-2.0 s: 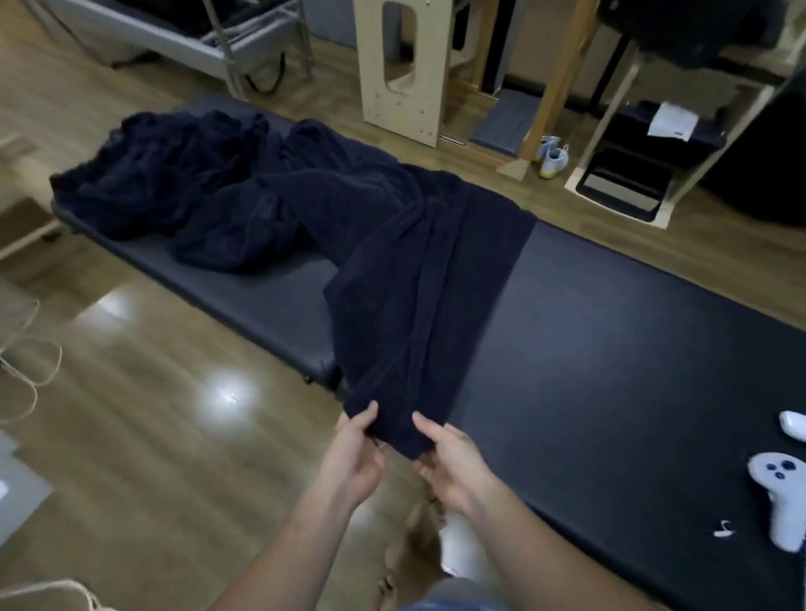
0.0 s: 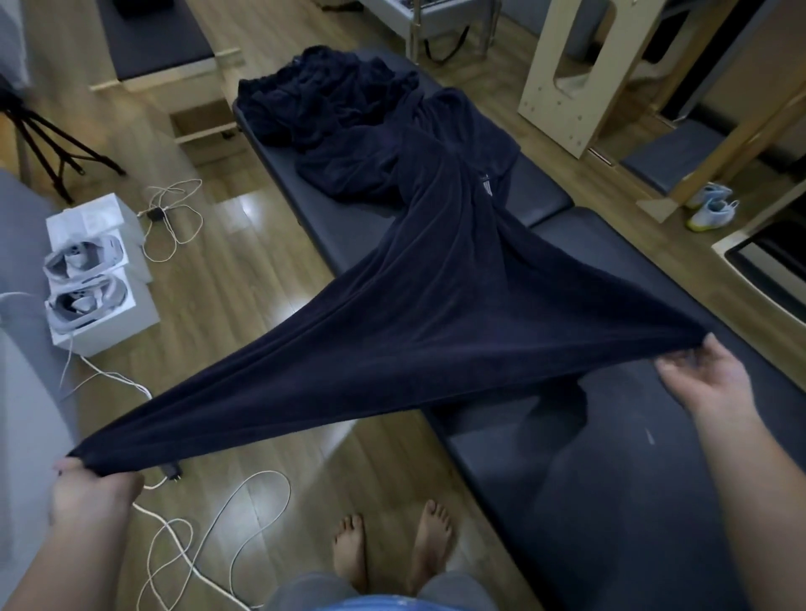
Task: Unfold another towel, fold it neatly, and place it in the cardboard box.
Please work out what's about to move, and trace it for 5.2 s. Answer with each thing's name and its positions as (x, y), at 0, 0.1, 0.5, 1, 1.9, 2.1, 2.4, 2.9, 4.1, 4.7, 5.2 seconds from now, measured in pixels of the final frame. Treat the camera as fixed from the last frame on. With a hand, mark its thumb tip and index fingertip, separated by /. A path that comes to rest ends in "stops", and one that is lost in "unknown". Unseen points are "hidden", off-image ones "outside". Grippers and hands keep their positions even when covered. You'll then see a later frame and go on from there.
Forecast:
dark navy towel with white logo: hidden (442, 268) (440, 260) (439, 264) (417, 251) (405, 257) (397, 261) (452, 284) (611, 203) (498, 144) (595, 50)

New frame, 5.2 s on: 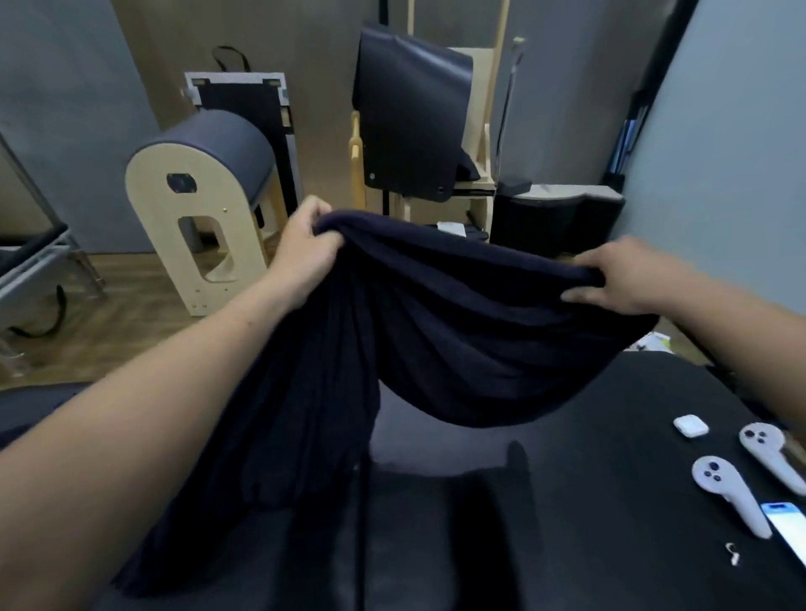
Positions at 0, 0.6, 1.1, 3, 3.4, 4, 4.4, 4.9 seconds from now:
dark navy towel with white logo: (365, 328) (365, 359) (381, 394) hidden hidden (458, 408) (466, 385) (483, 415)
left hand: (341, 236)/(337, 229) (270, 319)/(285, 310) (398, 307)/(400, 288) unknown
right hand: (559, 296)/(574, 288) (624, 202)/(653, 232) (448, 289)/(446, 289) unknown

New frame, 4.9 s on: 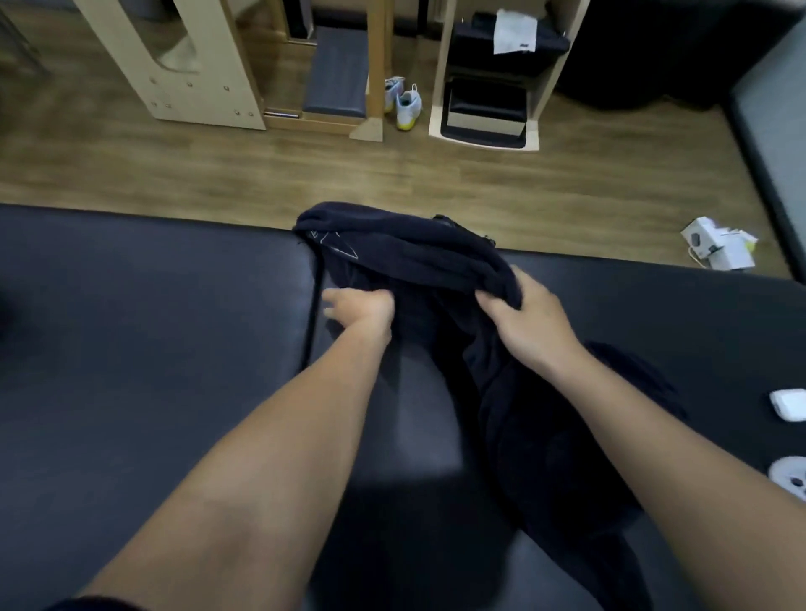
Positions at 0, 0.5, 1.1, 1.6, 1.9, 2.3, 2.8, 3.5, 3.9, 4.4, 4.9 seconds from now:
dark navy towel with white logo: (491, 353) (374, 494) (281, 516) (301, 495) (304, 487) (312, 460) (288, 505) (264, 496) (251, 415) (184, 491) outside
left hand: (384, 294)/(350, 294) outside/(309, 572) outside (258, 467)/(228, 503) (279, 597)/(283, 596) (228, 422)/(226, 429) (168, 417)/(197, 435) (162, 380)/(159, 390) outside outside outside/(71, 422)
right hand: (482, 287)/(476, 263) outside (369, 456)/(363, 461) (289, 413)/(313, 415) (267, 418)/(308, 407) (157, 577)/(147, 558) (313, 363)/(291, 378) (307, 355)/(309, 365) (504, 248)/(494, 262) (314, 244)/(317, 297) (26, 437)/(16, 441)

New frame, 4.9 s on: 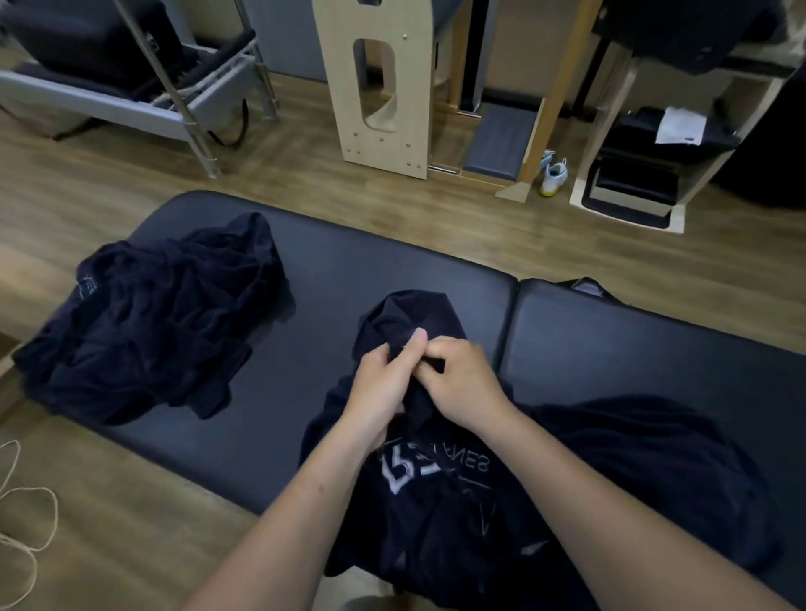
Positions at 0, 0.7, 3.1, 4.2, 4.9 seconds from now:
dark navy towel with white logo: (485, 498) (480, 492) (438, 428) (387, 297) (512, 356)
left hand: (427, 328)/(426, 358) (408, 301)/(405, 313) (160, 161)/(135, 155) outside (489, 233)/(485, 207)
right hand: (413, 359)/(402, 360) (414, 333)/(395, 316) (551, 360)/(556, 361) (530, 282)/(514, 277) (487, 204)/(481, 194)

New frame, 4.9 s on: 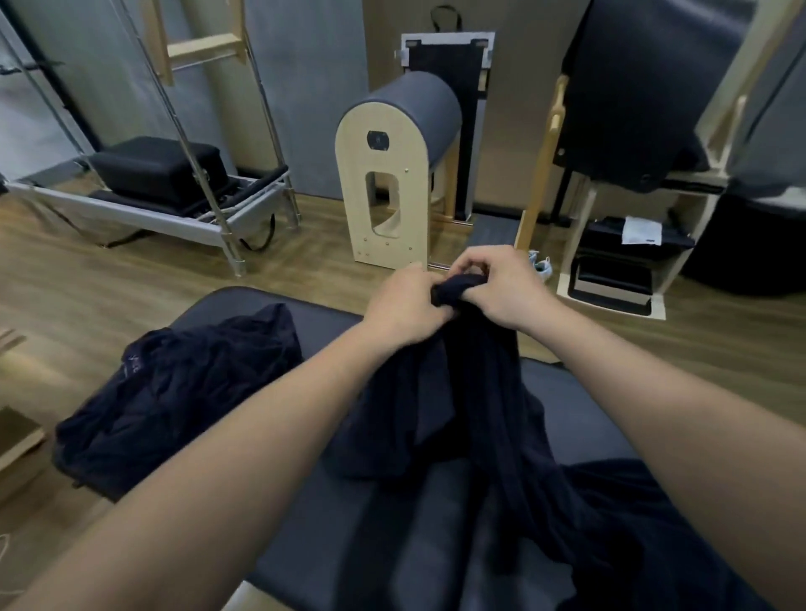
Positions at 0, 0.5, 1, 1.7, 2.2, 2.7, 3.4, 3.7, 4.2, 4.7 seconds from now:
dark navy towel with white logo: (485, 403) (484, 359) (528, 200) (485, 244) (468, 266) (503, 364) (545, 331) (518, 266) (535, 195) (528, 433)
left hand: (461, 311)/(459, 293) (399, 185)/(414, 182) outside (203, 97)/(209, 92) unknown
right hand: (459, 292)/(452, 285) (534, 351)/(537, 346) (664, 193)/(656, 163) outside/(791, 133) outside/(782, 235) (778, 234)/(741, 232) (667, 231)/(650, 227) (710, 292)/(684, 285) outside (778, 492)/(795, 500)

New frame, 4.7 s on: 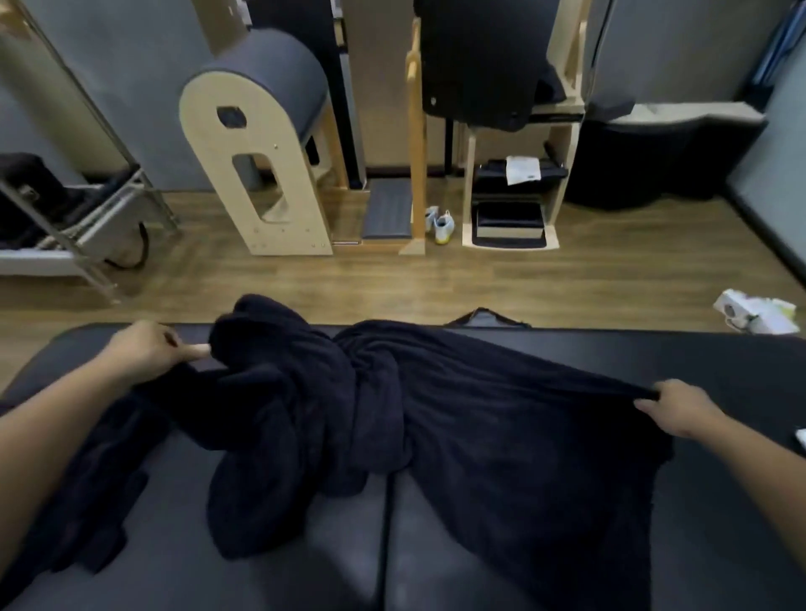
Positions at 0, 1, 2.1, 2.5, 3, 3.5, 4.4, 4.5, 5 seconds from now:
dark navy towel with white logo: (409, 416) (359, 472) (346, 477) (346, 479) (339, 483) (346, 496) (373, 528) (372, 528) (353, 427)
left hand: (211, 345)/(178, 377) (378, 529)/(386, 519) (356, 542)/(341, 511) (337, 509)/(352, 514) (352, 532)/(357, 531) (336, 498)/(356, 491) (383, 463)/(396, 419) (387, 445)/(413, 411) (274, 300)/(298, 282)
right hand: (636, 400)/(650, 401) (381, 506)/(382, 497) (366, 502)/(344, 511) (340, 525)/(336, 550) (351, 495)/(374, 518) (363, 497)/(351, 479) (410, 458)/(392, 451) (411, 439)/(395, 428) (464, 416)/(473, 418)

